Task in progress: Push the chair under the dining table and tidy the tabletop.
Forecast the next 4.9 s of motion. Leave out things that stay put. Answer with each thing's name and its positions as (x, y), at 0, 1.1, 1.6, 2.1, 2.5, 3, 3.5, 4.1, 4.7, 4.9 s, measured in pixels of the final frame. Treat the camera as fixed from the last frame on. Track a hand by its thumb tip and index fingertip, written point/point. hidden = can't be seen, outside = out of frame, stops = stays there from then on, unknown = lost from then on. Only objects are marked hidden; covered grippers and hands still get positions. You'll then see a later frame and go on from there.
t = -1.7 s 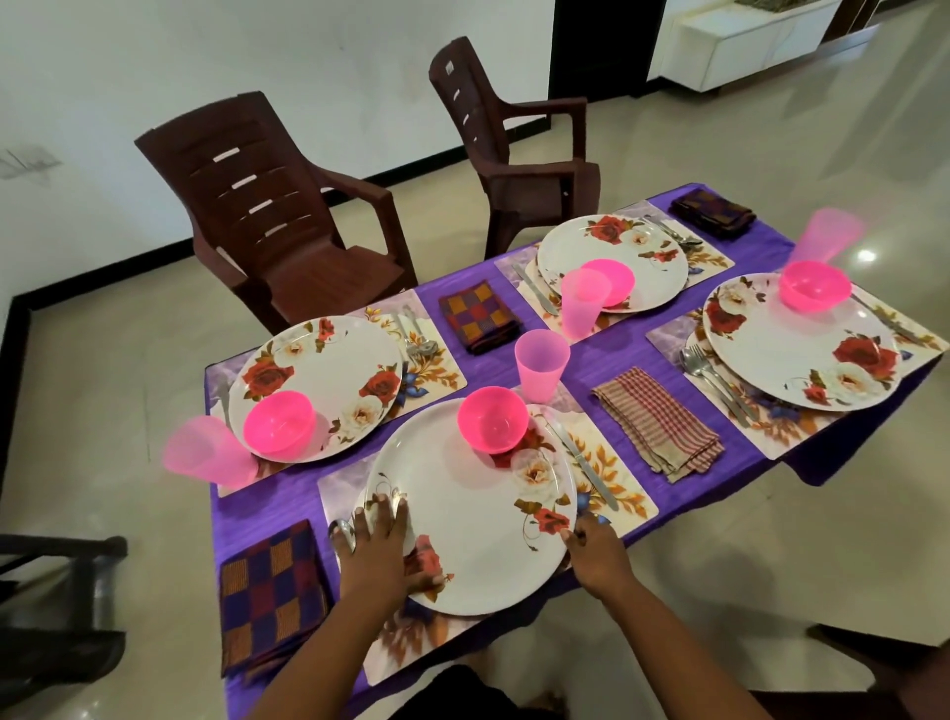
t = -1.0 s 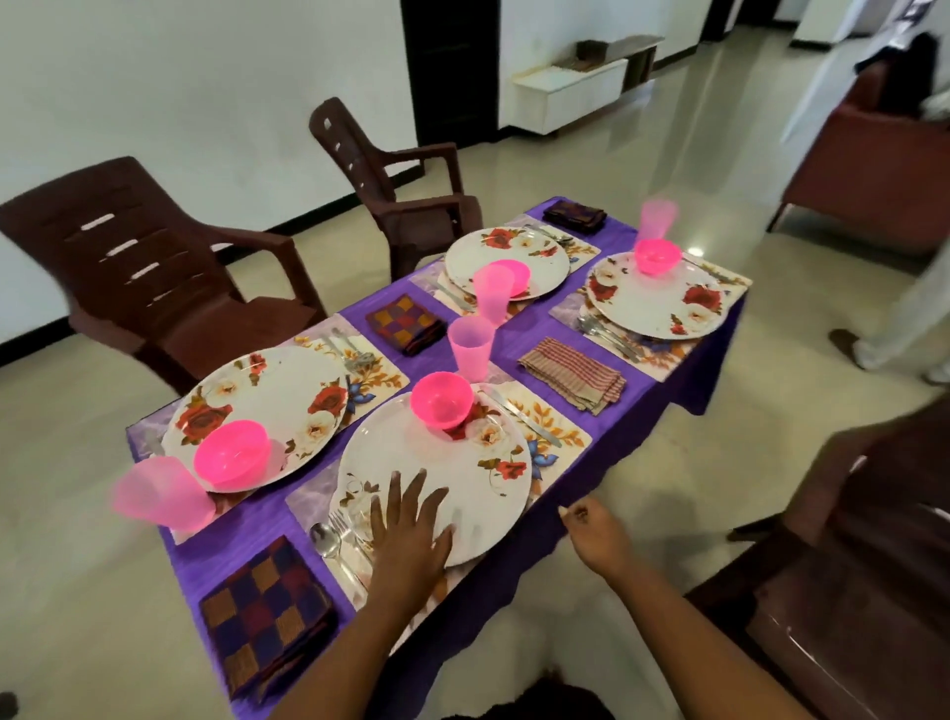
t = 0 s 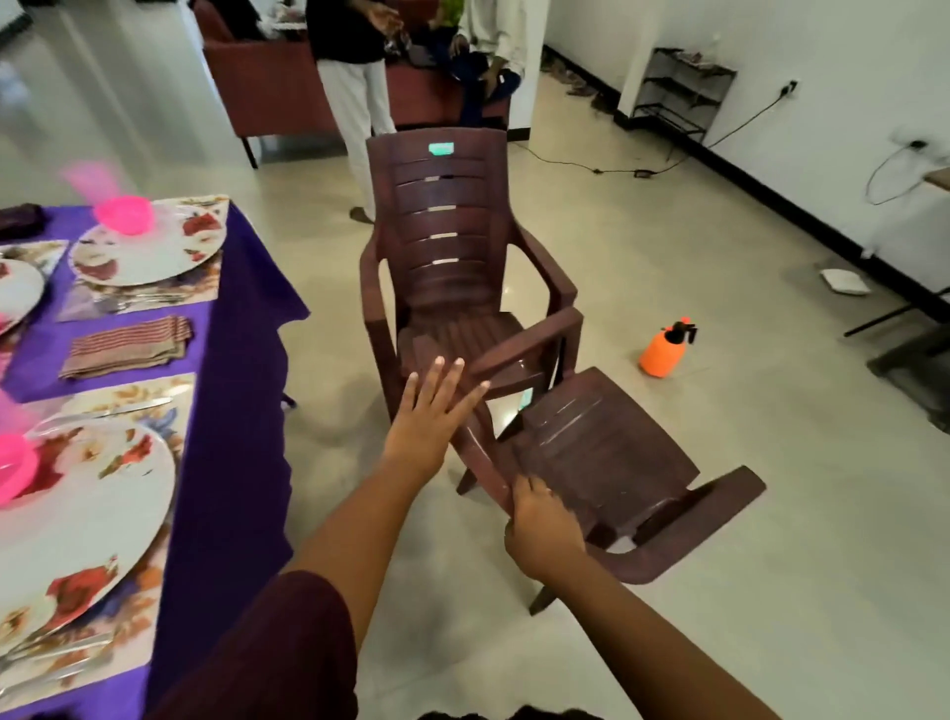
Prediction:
brown plastic armchair: (579, 460) (594, 599) (545, 699) (536, 698) (554, 684) (535, 624) (482, 558) (447, 529) (416, 526) (411, 512)
left hand: (439, 432)/(476, 375) (400, 664)/(426, 612) outside outside outside outside (642, 602)/(607, 575) (589, 479)/(552, 465) (589, 481)/(568, 478) (569, 448)/(549, 444)
right hand: (516, 523)/(520, 481) outside/(515, 714) outside outside outside (711, 610)/(684, 645) (618, 461)/(601, 480) (545, 391)/(531, 415) (522, 381)/(504, 404) (518, 360)/(500, 382)

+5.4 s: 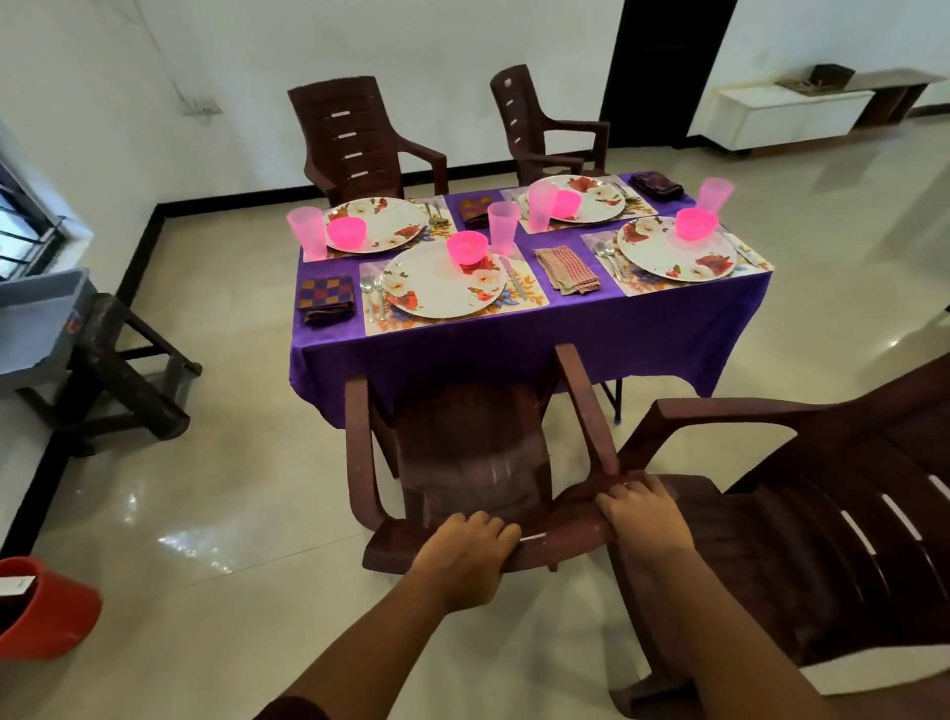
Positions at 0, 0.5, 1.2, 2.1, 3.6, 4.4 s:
brown plastic armchair: (475, 472) (462, 472) (617, 460) stops
brown plastic armchair with green sticker: (809, 549) (809, 549) (809, 549) (818, 540) (798, 490) (782, 459)
left hand: (507, 557)/(514, 530) (609, 492)/(587, 480) outside outside outside outside
right hand: (619, 510)/(600, 491) (683, 543)/(673, 470) outside outside outside outside

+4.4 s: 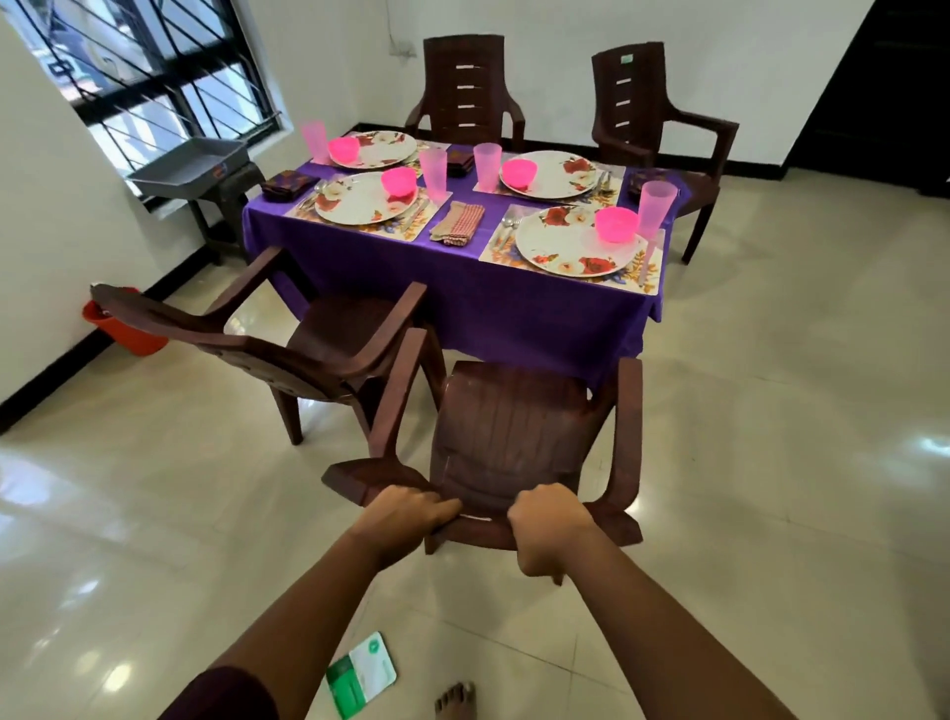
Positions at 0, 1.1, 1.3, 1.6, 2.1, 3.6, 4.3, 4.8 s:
brown plastic armchair with green sticker: (502, 453) (492, 393) (488, 394) (484, 392) (490, 392) hidden hidden hidden
left hand: (439, 515)/(455, 509) (418, 424)/(425, 415) (417, 427)/(423, 417) (422, 435)/(425, 417) (444, 440)/(443, 404) (753, 203)/(748, 187) (743, 103)/(739, 105) (732, 75)/(731, 73)
right hand: (533, 539)/(531, 532) (508, 435)/(511, 427) (504, 440)/(507, 429) (494, 444)/(503, 425) (480, 457)/(496, 433) (781, 205)/(782, 186) (782, 90)/(778, 77) (771, 50)/(764, 42)

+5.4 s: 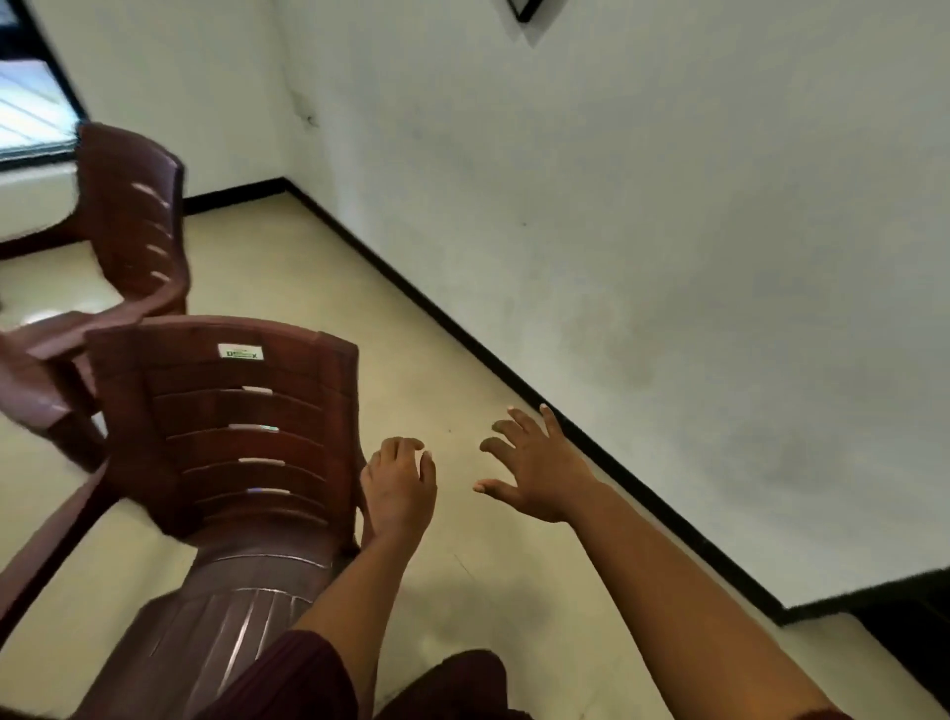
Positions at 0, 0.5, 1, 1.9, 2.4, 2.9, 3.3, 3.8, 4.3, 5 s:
brown plastic armchair with sticker: (230, 527) (207, 529) (236, 538) (105, 604) (15, 597) outside outside outside outside outside
left hand: (425, 457)/(419, 451) (306, 321)/(257, 352) (280, 323)/(211, 333) (218, 408)/(176, 389) (155, 468)/(110, 445) (63, 487)/(15, 463) outside outside outside outside
right hand: (474, 484)/(483, 444) (353, 312)/(329, 308) (202, 294)/(157, 319) (175, 359)/(158, 374) (65, 370)/(43, 397) outside outside outside outside (1, 299)/outside

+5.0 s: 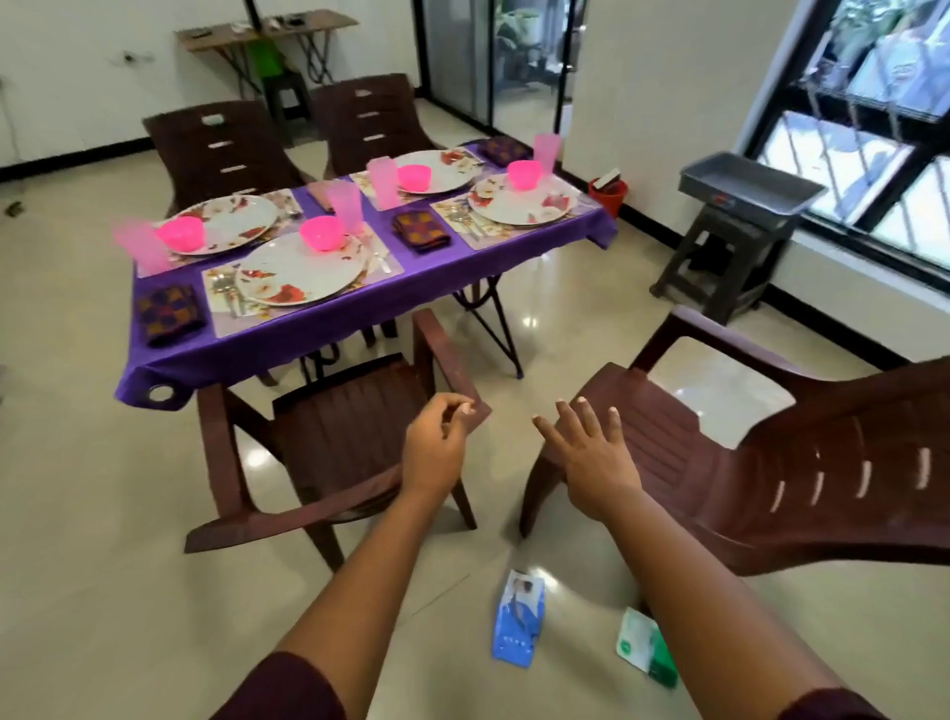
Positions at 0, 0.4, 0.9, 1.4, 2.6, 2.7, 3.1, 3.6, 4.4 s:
plain brown plastic armchair: (735, 468) (735, 468) (735, 468) (744, 461) (717, 407) (701, 397) (648, 353) (617, 320) (633, 309)
left hand: (464, 408)/(471, 410) (715, 507)/(720, 504) outside outside (904, 485)/(902, 451) (855, 469)/(857, 439) (725, 395)/(731, 389) (666, 379)/(677, 356) (658, 383)/(667, 355)
right hand: (571, 464)/(539, 405) (791, 477)/(757, 425) outside outside (916, 382)/(894, 389) (884, 373)/(863, 381) (773, 334)/(755, 338) (724, 301)/(704, 305) (714, 304)/(699, 309)

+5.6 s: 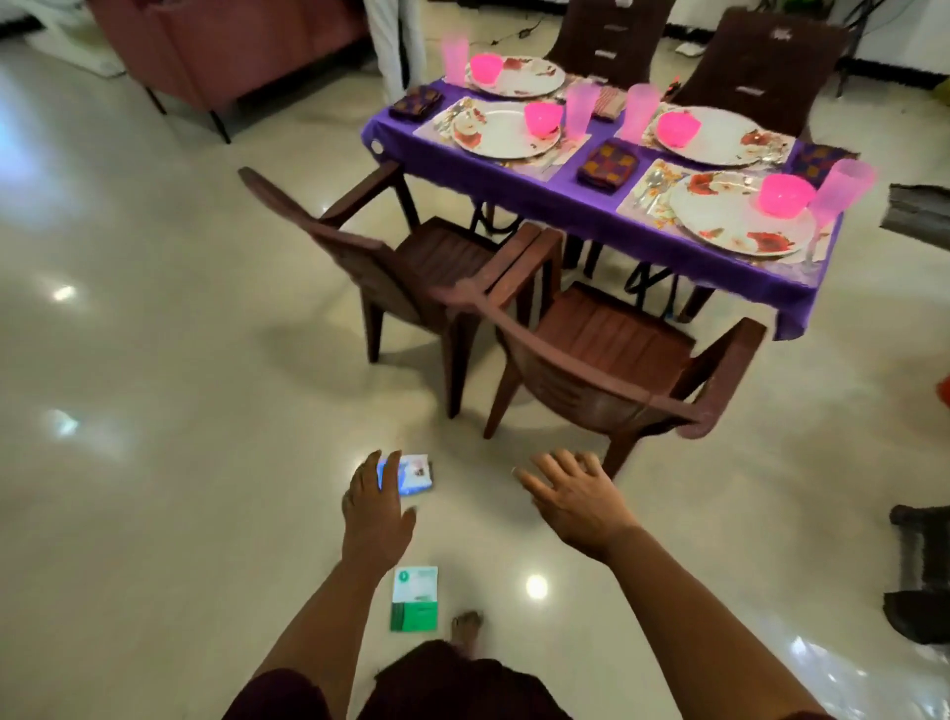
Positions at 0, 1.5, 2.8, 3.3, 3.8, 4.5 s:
green and white packet: (414, 598) (414, 609) (452, 559) (719, 606) outside outside
left hand: (414, 527)/(398, 460) (396, 613)/(381, 615) (409, 569)/(403, 559) (676, 590)/(678, 586) outside outside
right hand: (542, 517)/(524, 473) (428, 599)/(441, 599) (488, 563)/(491, 560) (773, 634)/(779, 636) outside outside

